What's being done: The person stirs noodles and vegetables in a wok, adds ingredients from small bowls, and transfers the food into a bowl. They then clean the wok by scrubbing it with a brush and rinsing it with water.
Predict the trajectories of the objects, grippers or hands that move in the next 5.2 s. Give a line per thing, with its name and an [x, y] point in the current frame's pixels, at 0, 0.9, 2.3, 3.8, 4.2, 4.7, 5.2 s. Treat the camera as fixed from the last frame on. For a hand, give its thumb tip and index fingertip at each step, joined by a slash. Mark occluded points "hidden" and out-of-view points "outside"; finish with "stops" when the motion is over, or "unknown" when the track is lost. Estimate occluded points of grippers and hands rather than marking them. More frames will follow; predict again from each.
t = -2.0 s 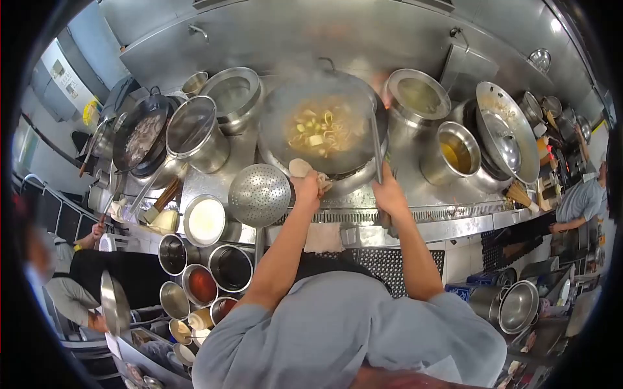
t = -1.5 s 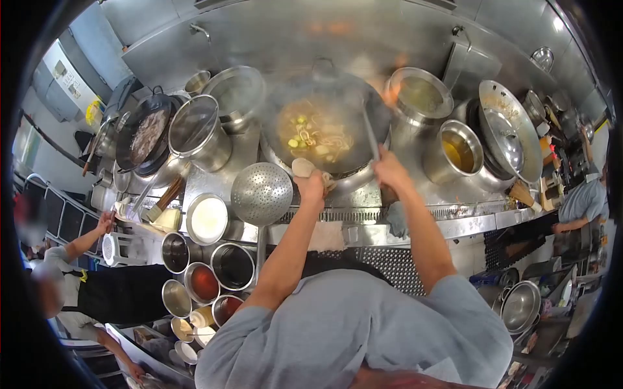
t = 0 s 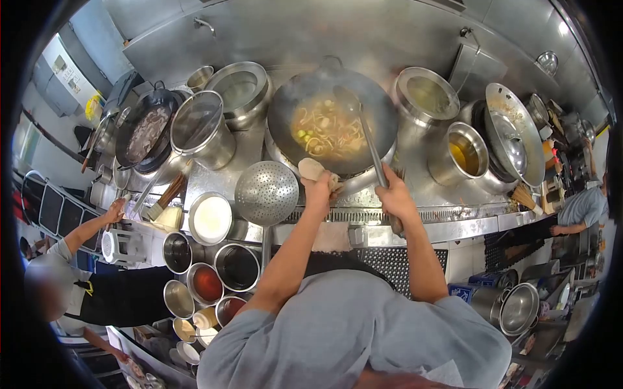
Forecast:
long-handled steel ladle: [372, 148] [408, 158] [406, 96] outside outside outside outside
beige folded cloth: [317, 173] [379, 168] [278, 298] outside outside outside outside
left hand: [327, 172]/[319, 171] [363, 181]/[389, 155] [257, 304]/[278, 275] outside outside outside outside
right hand: [381, 191]/[384, 166] [434, 228]/[429, 195] [405, 134]/[400, 122] outside outside outside outside

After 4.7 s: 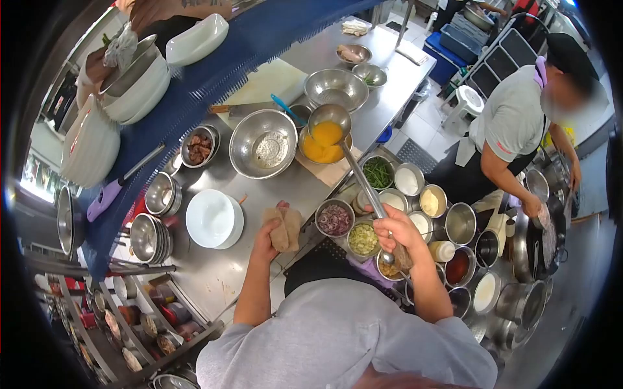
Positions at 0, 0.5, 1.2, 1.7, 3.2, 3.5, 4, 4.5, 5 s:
long-handled steel ladle: [359, 176] [333, 195] [377, 354] outside hidden hidden hidden outside hidden
beige folded cloth: [284, 228] [305, 181] [330, 319] [379, 386] [398, 342] [398, 344] [381, 329] [312, 309] [292, 292]
left hand: [277, 219]/[284, 205] [296, 172]/[308, 167] [332, 311]/[345, 313] [393, 384]/[387, 385] [409, 343]/[397, 344] [411, 345]/[398, 346] [390, 334]/[379, 331] [306, 321]/[302, 312] [294, 300]/[290, 287]
right hand: [377, 225]/[367, 210] [345, 245]/[337, 230] outside/[356, 374] outside unknown

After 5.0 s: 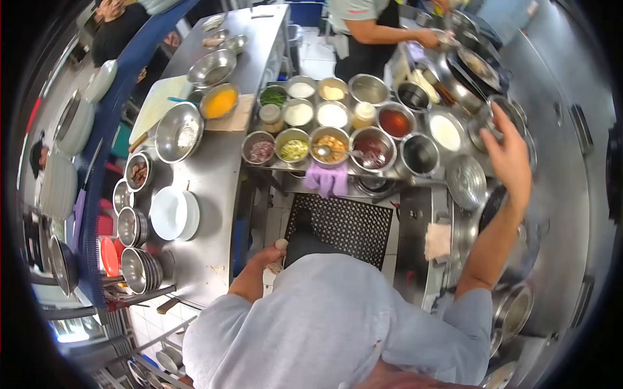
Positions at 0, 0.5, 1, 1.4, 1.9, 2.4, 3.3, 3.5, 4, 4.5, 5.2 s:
long-handled steel ladle: hidden hidden hidden hidden hidden hidden hidden hidden hidden [522, 257] [509, 265]
beige folded cloth: [280, 249] [273, 254] [265, 259] [269, 256] [276, 263] [277, 266] [276, 270] [220, 226] [249, 200] [295, 200] [439, 254]
handful of green scallion strips: hidden hidden hidden hidden hidden hidden hidden hidden [272, 75] [450, 75] hidden
left hand: [284, 254]/[277, 247] [261, 242]/[258, 251] [271, 248]/[266, 257] [276, 253]/[270, 263] [280, 260]/[273, 270] [282, 259]/[278, 268] [278, 264]/[264, 271] [223, 222]/[207, 223] [249, 193]/[246, 189] [293, 194]/[302, 197] [444, 236]/[445, 254]
right hand: [487, 133]/[494, 105] [318, 100]/[320, 101] [327, 119]/[334, 114] [336, 113]/[338, 113] [334, 116]/[328, 119] [318, 99]/[317, 100] [276, 96]/[273, 95] [278, 99]/[274, 97] [271, 79]/[273, 80] [453, 78]/[451, 76] [487, 281]/[499, 282]

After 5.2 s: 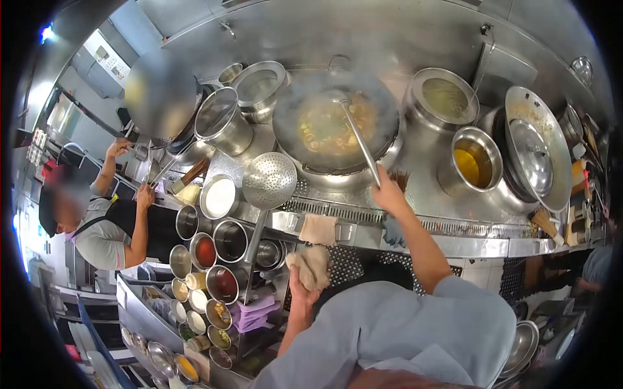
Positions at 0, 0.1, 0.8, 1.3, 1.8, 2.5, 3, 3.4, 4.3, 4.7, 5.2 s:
long-handled steel ladle: [363, 146] [363, 152] [353, 163] [353, 163] [353, 163] [361, 129] [358, 167] [401, 180] [379, 132] [361, 132] [362, 152]
beige folded cloth: [311, 266] [309, 248] [304, 170] stops
steel swivel faucet: [489, 34] [489, 34] [489, 34] [487, 50] [488, 33] stops
left hand: [289, 264]/[316, 254] [292, 241]/[314, 233] [313, 163]/[316, 165] [306, 165]/[311, 168] [306, 165]/[309, 168] [311, 163]/[305, 164] [313, 165]/[315, 167] [311, 163]/[313, 164] [318, 164]/[319, 164] [316, 166]/[313, 163] [315, 162]/[314, 161]
right hand: [372, 187]/[381, 163] [377, 203]/[380, 180] [371, 186]/[382, 167] [479, 80]/[479, 80] [437, 98]/[438, 92] [360, 135]/[364, 143] [381, 196]/[387, 185] [438, 216]/[441, 196] [381, 164]/[386, 160] [358, 159]/[364, 156] [362, 173]/[365, 167]

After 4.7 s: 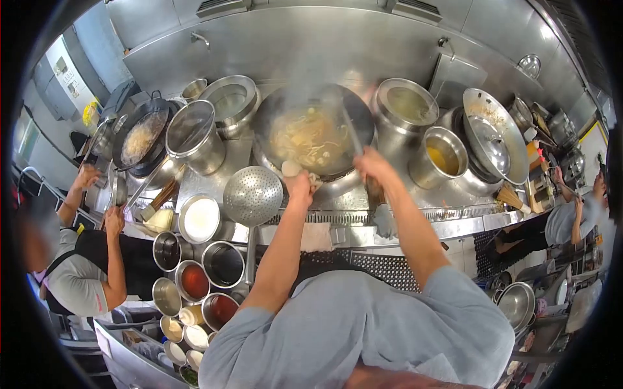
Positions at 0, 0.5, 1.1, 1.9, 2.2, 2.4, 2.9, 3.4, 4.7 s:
long-handled steel ladle: [352, 136] [357, 154] [354, 138] [371, 160] [405, 167] [362, 164] [351, 168] [331, 148] [346, 148]
beige folded cloth: [300, 174] [299, 176] [301, 176] [303, 174] [301, 174] [302, 175] [301, 175] [313, 245] [309, 182]
left hand: [308, 173]/[302, 171] [308, 169]/[305, 169] [304, 169]/[303, 172] [309, 166]/[311, 168] [308, 172]/[304, 171] [310, 171]/[304, 170] [307, 170]/[309, 171] [308, 241]/[316, 236] [295, 167]/[309, 173]
right hand: [353, 160]/[356, 157] [362, 171]/[361, 167] [356, 162]/[356, 157] [409, 180]/[405, 171] [438, 190]/[432, 178] [390, 199]/[389, 190] [368, 203]/[370, 195] [353, 175]/[354, 170] [384, 166]/[378, 159]

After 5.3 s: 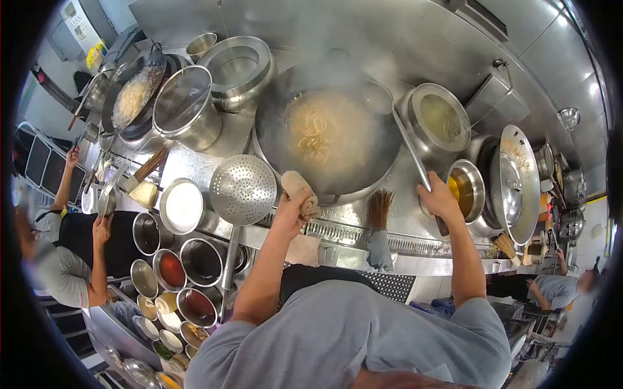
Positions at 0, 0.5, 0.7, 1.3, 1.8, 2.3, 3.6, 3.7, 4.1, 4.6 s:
large black wok: [329, 131] [325, 129] [327, 128] [331, 128] [333, 127] [325, 145] [316, 335] [327, 373] outside outside
long-handled steel ladle: [411, 148] [391, 155] [388, 151] [398, 165] [394, 166] [391, 161] [381, 335] [383, 356] outside outside
beige folded cloth: [300, 193] [305, 201] [309, 200] [312, 195] [312, 196] [301, 222] [371, 358] [385, 372] outside outside
left hand: [307, 189]/[304, 186] [300, 185]/[314, 191] [315, 186]/[318, 188] [320, 189]/[321, 189] [322, 190]/[325, 188] [310, 218]/[312, 214] [376, 357]/[363, 351] [389, 372]/[376, 369] outside outside
right hand: [420, 188]/[428, 183] [403, 194]/[408, 194] [400, 195]/[405, 195] [404, 211]/[407, 207] [399, 214]/[401, 210] [396, 189]/[402, 184] [423, 325]/[416, 327] [425, 335]/[418, 339] outside outside

